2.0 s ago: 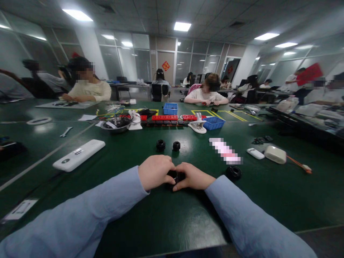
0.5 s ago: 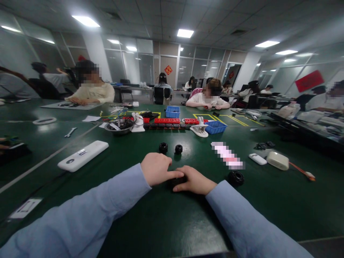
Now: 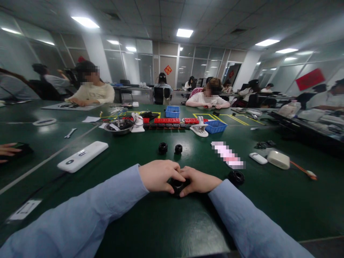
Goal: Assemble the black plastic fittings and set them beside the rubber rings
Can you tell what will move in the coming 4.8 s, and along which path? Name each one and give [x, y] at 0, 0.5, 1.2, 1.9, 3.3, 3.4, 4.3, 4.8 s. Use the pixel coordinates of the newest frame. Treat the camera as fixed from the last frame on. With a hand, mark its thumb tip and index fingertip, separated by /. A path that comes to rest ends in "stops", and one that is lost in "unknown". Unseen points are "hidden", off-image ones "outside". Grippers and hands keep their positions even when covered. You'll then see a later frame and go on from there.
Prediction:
black plastic fitting body: [176, 186] [177, 184] [178, 177] [177, 174] [178, 185] [177, 185] [178, 177] [177, 173]
black plastic ring nut: [181, 188] [182, 187] [183, 179] [182, 177] [182, 188] [182, 188] [182, 180] [180, 175]
left hand: [172, 193]/[186, 182] [176, 193]/[184, 179] [179, 187]/[176, 174] [185, 182]/[171, 171] [173, 192]/[186, 182] [173, 193]/[186, 182] [181, 188]/[173, 174] [191, 178]/[169, 171]
right hand: [179, 199]/[172, 186] [179, 199]/[173, 186] [175, 193]/[171, 179] [171, 189]/[175, 178] [179, 201]/[172, 187] [179, 201]/[173, 187] [174, 195]/[170, 178] [168, 190]/[173, 177]

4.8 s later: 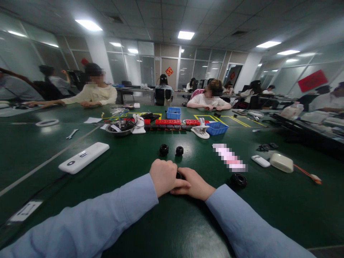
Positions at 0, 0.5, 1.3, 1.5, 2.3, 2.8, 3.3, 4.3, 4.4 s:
black plastic fitting body: [179, 176] [178, 186] [180, 191] [179, 185] [177, 171] [174, 178] [168, 177] stops
black plastic ring nut: [182, 178] [184, 185] [183, 196] [184, 188] [179, 172] [175, 173] [176, 172] [191, 159] [192, 158]
left hand: [193, 181]/[171, 174] [183, 180]/[176, 170] [178, 202]/[190, 191] [180, 198]/[185, 183] [189, 175]/[172, 168] [170, 179]/[163, 169] [174, 187]/[171, 175] [172, 188]/[173, 174] [172, 188]/[173, 173]
right hand: [170, 194]/[175, 180] [176, 198]/[176, 184] [182, 211]/[171, 191] [179, 204]/[173, 186] [171, 186]/[179, 179] [174, 177]/[177, 164] [172, 181]/[173, 169] [186, 162]/[193, 155] [186, 162]/[194, 153]

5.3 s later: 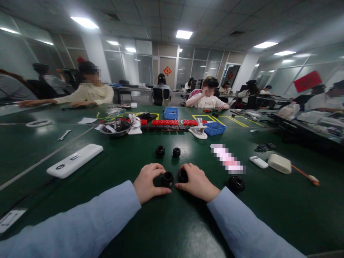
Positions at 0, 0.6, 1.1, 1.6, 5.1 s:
black plastic fitting body: [167, 180] [165, 178] [166, 182] [177, 213] hidden
black plastic ring nut: [183, 176] [183, 182] [180, 184] [180, 184] hidden
left hand: [169, 191]/[166, 177] [168, 188]/[164, 175] [170, 195]/[166, 178] [155, 195]/[168, 177] outside/[212, 201]
right hand: [176, 186]/[180, 172] [176, 201]/[179, 180] [165, 191]/[165, 177] [175, 230]/[169, 212] unknown

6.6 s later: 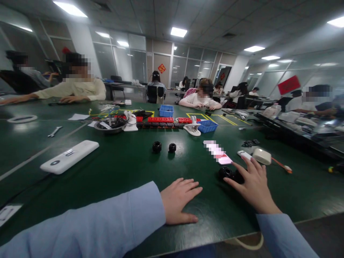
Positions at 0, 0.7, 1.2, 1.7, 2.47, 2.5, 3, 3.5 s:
black plastic fitting body: [238, 177] [240, 175] [243, 175] [245, 174] [248, 184] [247, 184] [253, 186] [256, 193]
black plastic ring nut: [240, 174] [244, 172] [245, 172] [247, 172] [253, 182] [250, 182] [257, 184] [260, 191]
left hand: [200, 224]/[204, 188] [198, 222]/[203, 188] [198, 220]/[203, 188] [244, 208]/[236, 194] [257, 194]/[242, 187] [257, 193]/[242, 187] [260, 196]/[243, 190] [268, 201]/[244, 194]
right hand: [228, 176]/[233, 164] [241, 168]/[242, 158] unknown

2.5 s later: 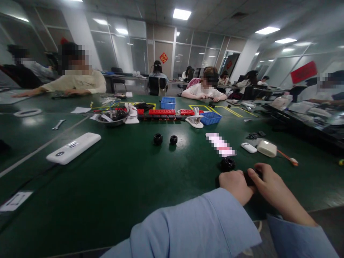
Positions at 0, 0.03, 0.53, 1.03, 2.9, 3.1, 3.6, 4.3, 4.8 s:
black plastic fitting body: [250, 177] [250, 177] [255, 179] [257, 186] [259, 186] [257, 187] [267, 193] [273, 198] [250, 165]
black plastic ring nut: [256, 174] [253, 174] [260, 177] [263, 183] [265, 185] [263, 186] [277, 194] [282, 199] [252, 162]
left hand: [259, 186]/[244, 179] [260, 186]/[244, 180] [262, 189]/[245, 182] [270, 194]/[246, 186] [264, 182]/[255, 181] [271, 187]/[257, 183] [277, 197]/[259, 186] [285, 198]/[262, 197] [215, 209]/[201, 203]

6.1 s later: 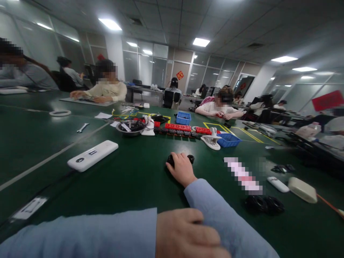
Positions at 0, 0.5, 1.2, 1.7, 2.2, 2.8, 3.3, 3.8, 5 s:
black plastic fitting with nut: [171, 161] [169, 178] [176, 192] [178, 192] [180, 193] [178, 188] [178, 189] [180, 193] [187, 198]
left hand: outside outside outside/[239, 235] [207, 229]/[201, 175] [193, 216]/[191, 171] [185, 199]/[188, 189] [186, 198]/[185, 190] [185, 203]/[180, 198] [188, 184]/[187, 192]
right hand: [167, 164]/[169, 156] [166, 184]/[166, 166] [171, 197]/[171, 182] [173, 199]/[168, 184] [183, 194]/[181, 189] [182, 186]/[182, 184] [182, 185]/[182, 183] [180, 190]/[184, 189] [186, 200]/[184, 193]

